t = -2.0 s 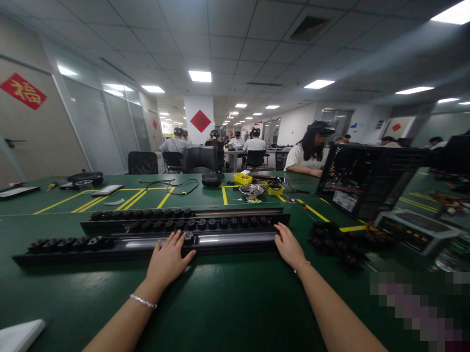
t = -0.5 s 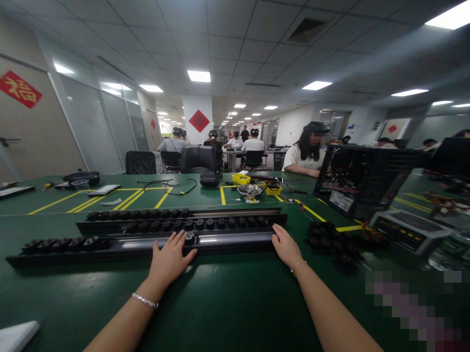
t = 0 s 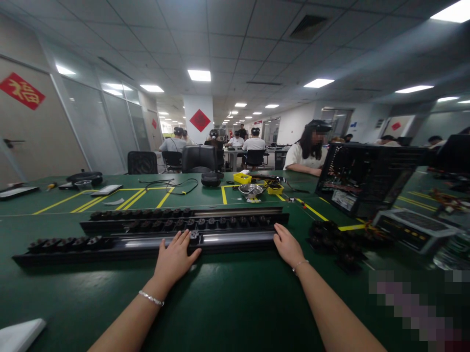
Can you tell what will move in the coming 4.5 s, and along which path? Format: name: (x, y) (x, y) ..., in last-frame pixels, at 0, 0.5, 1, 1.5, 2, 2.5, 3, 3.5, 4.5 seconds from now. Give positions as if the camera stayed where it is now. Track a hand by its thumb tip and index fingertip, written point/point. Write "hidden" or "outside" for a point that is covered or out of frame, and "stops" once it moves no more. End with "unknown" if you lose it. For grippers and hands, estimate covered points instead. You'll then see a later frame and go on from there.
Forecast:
small black roller wheel: (195, 237) (199, 236) (203, 236) (205, 235) (208, 236) (210, 236) (213, 235) (216, 235) (221, 235)
left hand: (198, 249)/(191, 232) (202, 250)/(195, 232) (206, 250)/(199, 232) (208, 251)/(202, 232) (210, 252)/(204, 232) unknown

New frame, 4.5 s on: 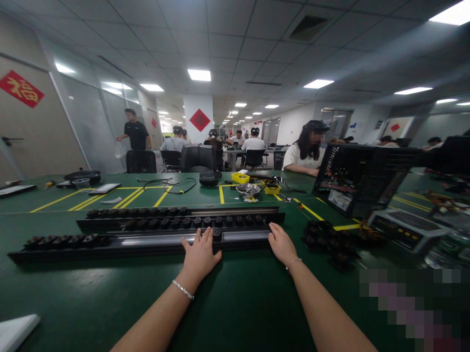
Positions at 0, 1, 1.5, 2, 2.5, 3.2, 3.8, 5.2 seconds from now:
small black roller wheel: (217, 234) (225, 233) (228, 233) (234, 234) (239, 233) (246, 233) (246, 235) (257, 233)
left hand: (219, 250)/(213, 230) (227, 251)/(220, 230) (231, 250)/(223, 229) (237, 250)/(229, 229) (242, 251)/(233, 229) (249, 250)/(241, 229) (246, 249)/(241, 230) (247, 254)/(246, 232)
right hand: (272, 233)/(268, 224) (271, 233)/(268, 224) (271, 233)/(268, 224) (271, 233)/(268, 224) (270, 234)/(268, 224) (271, 234)/(265, 225) (254, 245)/(249, 239) (254, 234)/(254, 227)

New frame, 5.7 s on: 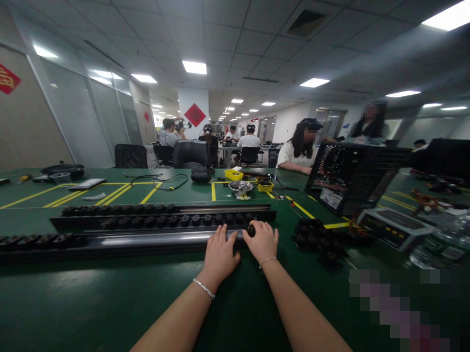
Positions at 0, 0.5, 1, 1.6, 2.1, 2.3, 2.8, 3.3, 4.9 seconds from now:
small black roller wheel: (251, 230) (258, 228) (270, 227) (285, 232) (287, 234) stops
small black roller wheel: (78, 239) (78, 239) (78, 239) (78, 239) (78, 239) (77, 239) (75, 239) (79, 239) (98, 236)
left hand: (236, 253)/(236, 232) (236, 252)/(236, 233) (236, 252)/(236, 233) (234, 250)/(233, 231) (136, 227)/(124, 212) (97, 232)/(76, 221) (86, 238)/(71, 231) (88, 236)/(69, 227) (88, 239)/(85, 230)
right hand: (246, 231)/(249, 226) (255, 231)/(259, 223) (265, 230)/(272, 222) (283, 233)/(286, 227) (280, 227)/(278, 218) (261, 228)/(262, 216) (255, 232)/(260, 220) unknown

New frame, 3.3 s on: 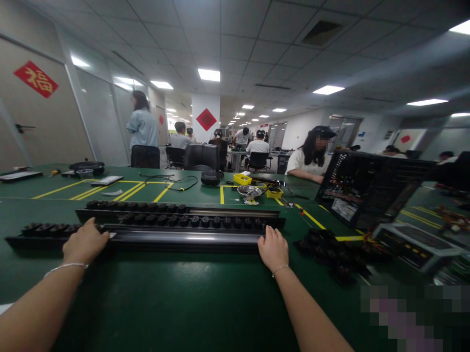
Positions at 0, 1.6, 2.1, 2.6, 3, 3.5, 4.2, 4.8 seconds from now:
small black roller wheel: (101, 231) (116, 230) (119, 230) (121, 231) (123, 232) (125, 231) (129, 231) (131, 231)
left hand: (108, 229)/(91, 219) (107, 232)/(104, 224) unknown

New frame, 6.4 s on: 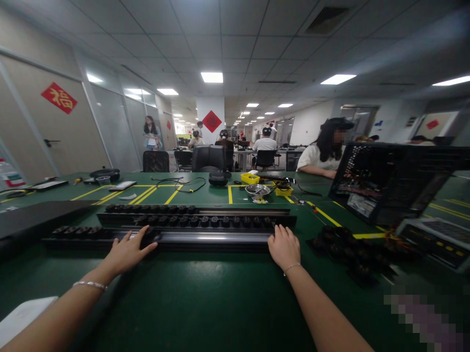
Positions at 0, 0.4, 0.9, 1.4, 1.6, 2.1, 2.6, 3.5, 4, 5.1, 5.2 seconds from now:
small black roller wheel: (154, 234) (157, 233) (163, 234) (165, 234) (166, 234) (169, 234) (171, 234) (175, 234) (177, 233) (181, 234) (182, 234)
left hand: (155, 242)/(147, 226) (159, 243)/(151, 226) (166, 244)/(155, 226) (169, 245)/(158, 226) unknown

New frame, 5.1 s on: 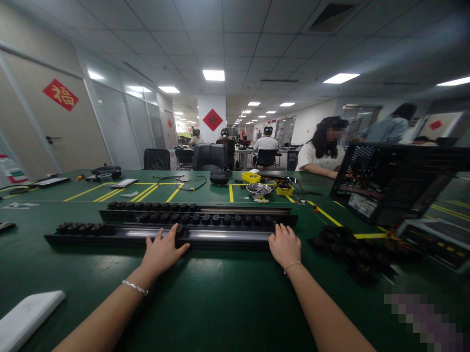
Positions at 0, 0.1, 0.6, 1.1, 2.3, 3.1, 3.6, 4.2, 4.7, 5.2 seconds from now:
small black roller wheel: (183, 232) (184, 232) (186, 232) (190, 232) (197, 232) (201, 231) (203, 231) (206, 231) (208, 231) (212, 232)
left hand: (188, 243)/(176, 224) (188, 243)/(177, 224) (191, 244)/(180, 224) (196, 244)/(184, 224) (203, 245)/(192, 224) (208, 245)/(195, 224) (209, 246)/(198, 224) (213, 247)/(202, 225) (215, 247)/(204, 224) (219, 248)/(208, 224)

